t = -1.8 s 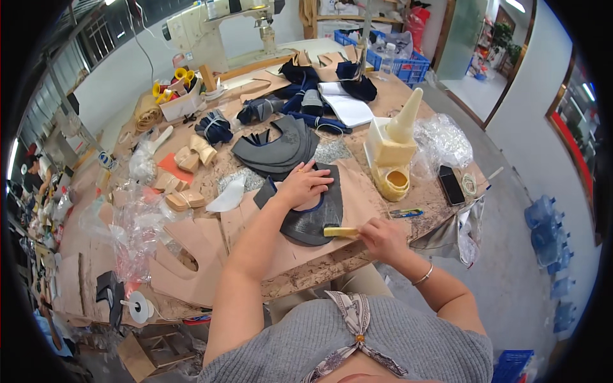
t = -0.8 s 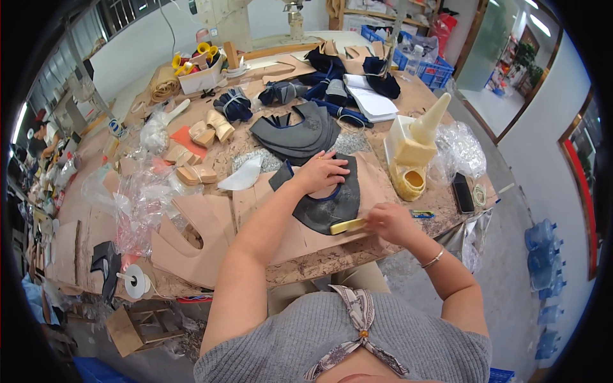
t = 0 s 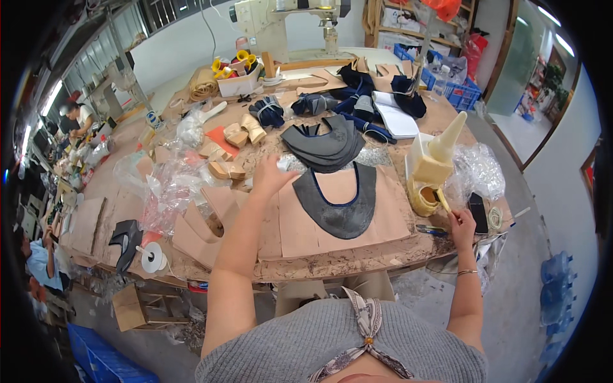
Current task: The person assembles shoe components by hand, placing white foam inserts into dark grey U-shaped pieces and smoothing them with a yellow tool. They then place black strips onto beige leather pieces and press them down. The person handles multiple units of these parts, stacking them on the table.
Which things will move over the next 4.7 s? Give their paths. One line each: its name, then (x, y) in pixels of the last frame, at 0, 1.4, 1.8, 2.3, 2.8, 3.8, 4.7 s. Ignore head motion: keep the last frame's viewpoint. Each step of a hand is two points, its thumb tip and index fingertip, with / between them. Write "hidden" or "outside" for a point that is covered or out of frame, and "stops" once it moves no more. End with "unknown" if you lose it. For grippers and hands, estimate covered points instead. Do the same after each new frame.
white half-moon insert: (284, 165) (328, 244) (340, 212) (363, 166) (340, 250) (347, 222) (344, 215)
white half-moon insert: hidden hidden (323, 227) (226, 218) (235, 227) stops
left hand: (290, 167)/(283, 163) (335, 224)/(336, 214) (315, 249)/(316, 249) (215, 210)/(217, 197) (333, 223)/(336, 214) (331, 218)/(329, 201) (365, 256)/(353, 217)
right hand: (451, 217)/(453, 213) (337, 217)/(336, 222) (355, 187)/(355, 191) (385, 153)/(380, 157) (367, 238)/(362, 236) (364, 210)/(368, 201) (367, 222)/(370, 204)

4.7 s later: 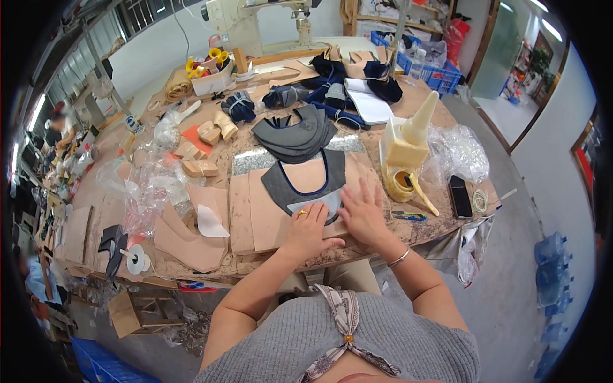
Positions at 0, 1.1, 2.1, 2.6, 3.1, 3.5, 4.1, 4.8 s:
yellow glue brush: (424, 196) (412, 196) (305, 201) (309, 204) (324, 219) (349, 191) (347, 188) (309, 207)
left hand: (341, 246)/(326, 206) (285, 197)/(286, 188) (288, 190)/(288, 187) stops
right hand: (341, 211)/(344, 192) (423, 203)/(420, 208) (322, 203)/(323, 199) (328, 204)/(329, 202) (344, 217)/(347, 215) (360, 200)/(364, 199) (361, 196)/(364, 195) (325, 210)/(329, 208)

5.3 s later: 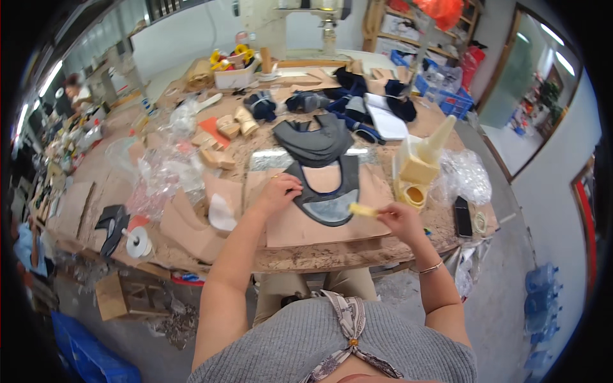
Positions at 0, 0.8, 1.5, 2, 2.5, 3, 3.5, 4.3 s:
yellow glue brush: (367, 211) (425, 205) (428, 210) stops
white half-moon insert: (220, 214) (220, 214) (216, 148) (232, 147) stops
bunch of beige U-shaped leather pieces: (199, 237) (199, 237) (199, 237) (199, 237) (200, 237) (211, 210) (103, 141) (165, 168)
beige U-shaped leather lining: hidden hidden hidden hidden hidden hidden (210, 236) (200, 193)
left hand: (299, 194)/(300, 190) (296, 191)/(303, 184) (203, 152)/(200, 145) (206, 248)/(201, 237) (220, 264)/(212, 250) (229, 224)/(197, 203) (130, 118)/(110, 108) (233, 235)/(228, 226)
right hand: (379, 218)/(380, 211) (430, 216)/(431, 205) (260, 257)/(253, 249) (225, 262)/(217, 255) (227, 247)/(218, 231) (225, 192)/(227, 192) (226, 257)/(221, 242) (215, 176)/(218, 182)

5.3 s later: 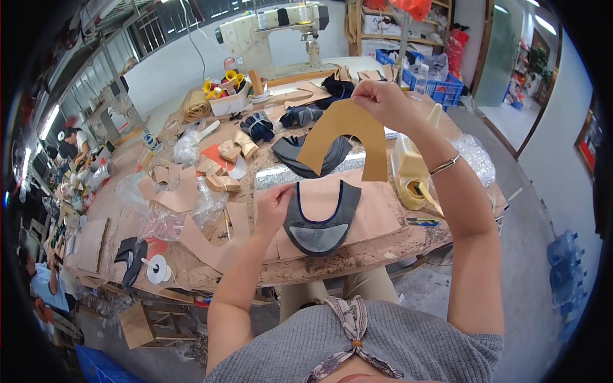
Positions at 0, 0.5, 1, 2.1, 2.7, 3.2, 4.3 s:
beige U-shaped leather lining: (349, 117) (313, 177) (315, 224) (318, 236) stops
left hand: (293, 196)/(297, 185) (297, 167)/(304, 153) (293, 215)/(289, 202) (298, 235)/(287, 211) (289, 188)/(285, 169) (291, 191)/(287, 175) (362, 266)/(340, 227)
right hand: (356, 100)/(355, 98) (355, 196)/(350, 198) (338, 213)/(343, 203) (338, 229)/(349, 207) (307, 246)/(304, 241) (306, 246)/(303, 242) (352, 192)/(355, 191)

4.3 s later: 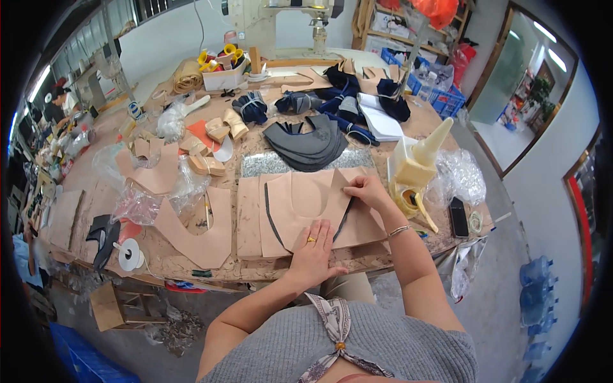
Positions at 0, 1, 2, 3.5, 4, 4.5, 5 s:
dark grey U-shaped shoe upper: (306, 232) (306, 232) (306, 232) (306, 232) (321, 214) (379, 122) (376, 138)
beige U-shaped leather lining: (306, 231) (304, 229) (302, 226) (310, 223) (316, 214) (378, 122) (376, 137)
dark grey U-shaped shoe upper: hidden hidden hidden hidden hidden (306, 145) (294, 113)
left hand: (347, 271)/(329, 227) (345, 246)/(331, 217) (347, 249)/(336, 214) (322, 272)/(311, 232) (296, 233)/(283, 210) (293, 233)/(283, 213) (289, 233)/(279, 214)
right hand: (344, 192)/(346, 190) (344, 186)/(346, 191) (342, 204)/(345, 193) (268, 188)/(275, 165) (328, 191)/(319, 183) (358, 130)/(355, 115) (314, 127)/(308, 120)

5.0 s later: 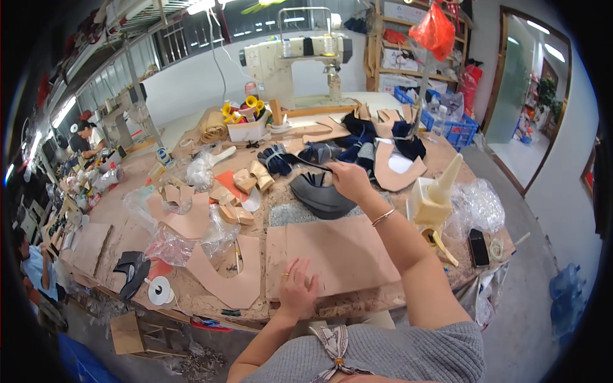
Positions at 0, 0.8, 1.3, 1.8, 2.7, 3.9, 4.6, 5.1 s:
yellow glue brush: (444, 249) (436, 240) (441, 234) (437, 238) (364, 262) (361, 275) (359, 264) (322, 273)
dark grey U-shaped shoe upper: (316, 166) (322, 274) (326, 275) (332, 274) stops
left hand: (315, 276)/(306, 260) (335, 292)/(330, 274) (325, 291)/(323, 281) (328, 289)/(328, 278) (332, 279)/(331, 274) (338, 239)/(345, 229) (324, 236)/(326, 226) (306, 259)/(308, 255)
right hand: (335, 178)/(329, 171) (442, 253)/(445, 242) (453, 241)/(453, 238) (445, 247)/(445, 242) (374, 268)/(376, 266) (377, 276)/(377, 274) (373, 273)/(370, 268) (343, 273)/(340, 272)

